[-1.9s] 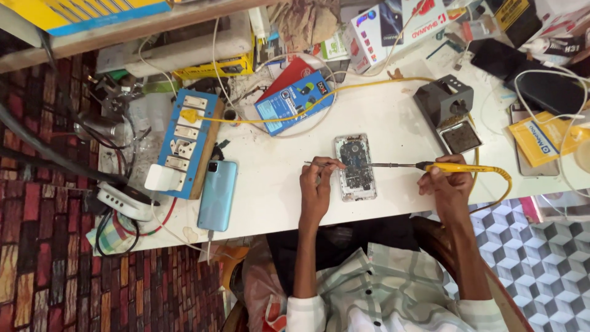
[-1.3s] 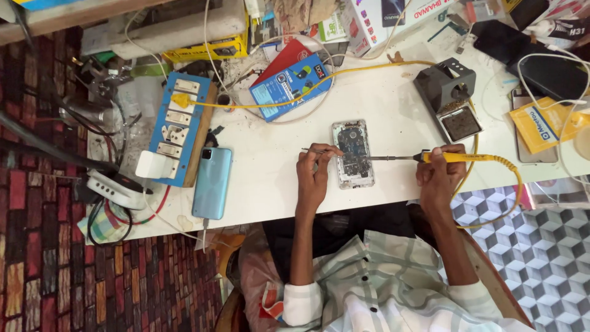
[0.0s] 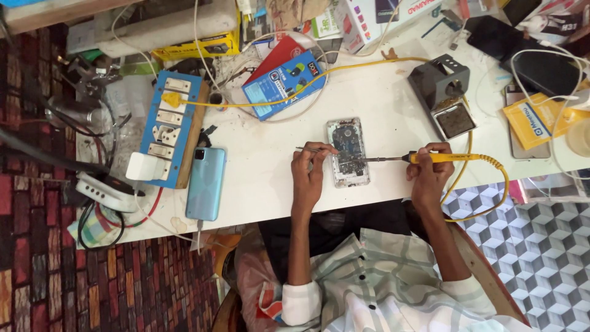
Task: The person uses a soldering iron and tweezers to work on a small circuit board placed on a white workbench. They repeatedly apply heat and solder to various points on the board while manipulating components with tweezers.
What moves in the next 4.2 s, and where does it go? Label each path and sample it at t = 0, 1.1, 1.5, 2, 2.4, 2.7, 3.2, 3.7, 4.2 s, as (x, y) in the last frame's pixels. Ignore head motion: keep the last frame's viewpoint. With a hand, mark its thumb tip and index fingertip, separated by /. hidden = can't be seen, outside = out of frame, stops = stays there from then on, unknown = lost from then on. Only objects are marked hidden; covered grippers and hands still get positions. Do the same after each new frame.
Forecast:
right hand: (423, 149)/(425, 152) (423, 151)/(424, 153) (436, 145)/(431, 153) (432, 145)/(428, 152) (438, 144)/(431, 153) (435, 142)/(430, 146) (428, 141)/(424, 146) (431, 144)/(429, 153) (429, 147)/(428, 155)

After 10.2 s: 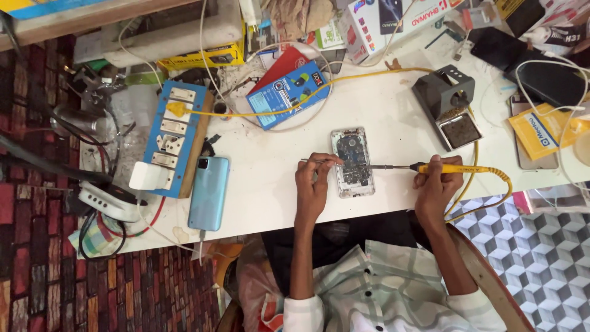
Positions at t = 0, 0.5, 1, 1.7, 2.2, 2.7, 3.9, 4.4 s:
metal tweezers: (322, 161) (324, 161) (326, 161) (326, 163) (326, 162) (322, 161) (327, 146) (315, 161)
left hand: (329, 159)/(337, 162) (331, 160)/(338, 164) (333, 161)/(338, 166) (334, 161)/(339, 166) (331, 160)/(337, 166) (329, 159)/(335, 166) (350, 156)/(328, 121) (311, 137)/(325, 133)

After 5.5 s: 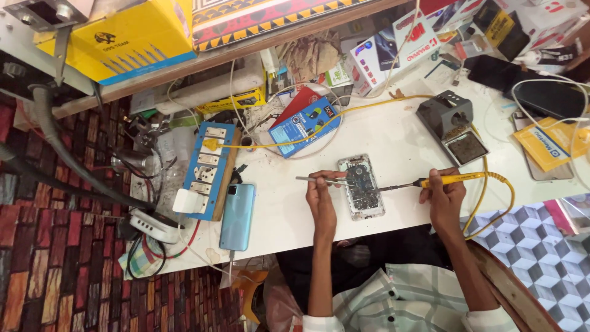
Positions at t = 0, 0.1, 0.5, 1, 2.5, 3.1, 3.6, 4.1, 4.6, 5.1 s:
metal tweezers: (322, 181) (320, 184) (313, 190) (308, 188) hidden (323, 177) (333, 175) (337, 172) (326, 176) (324, 180)
left hand: (322, 175)/(335, 174) (318, 179)/(329, 178) (315, 185)/(318, 176) (304, 185)/(311, 177) (351, 303)/(381, 287) (325, 177)/(337, 171) (334, 169)/(345, 176) (337, 169)/(347, 170) (331, 173)/(333, 172) (327, 176)/(327, 171)

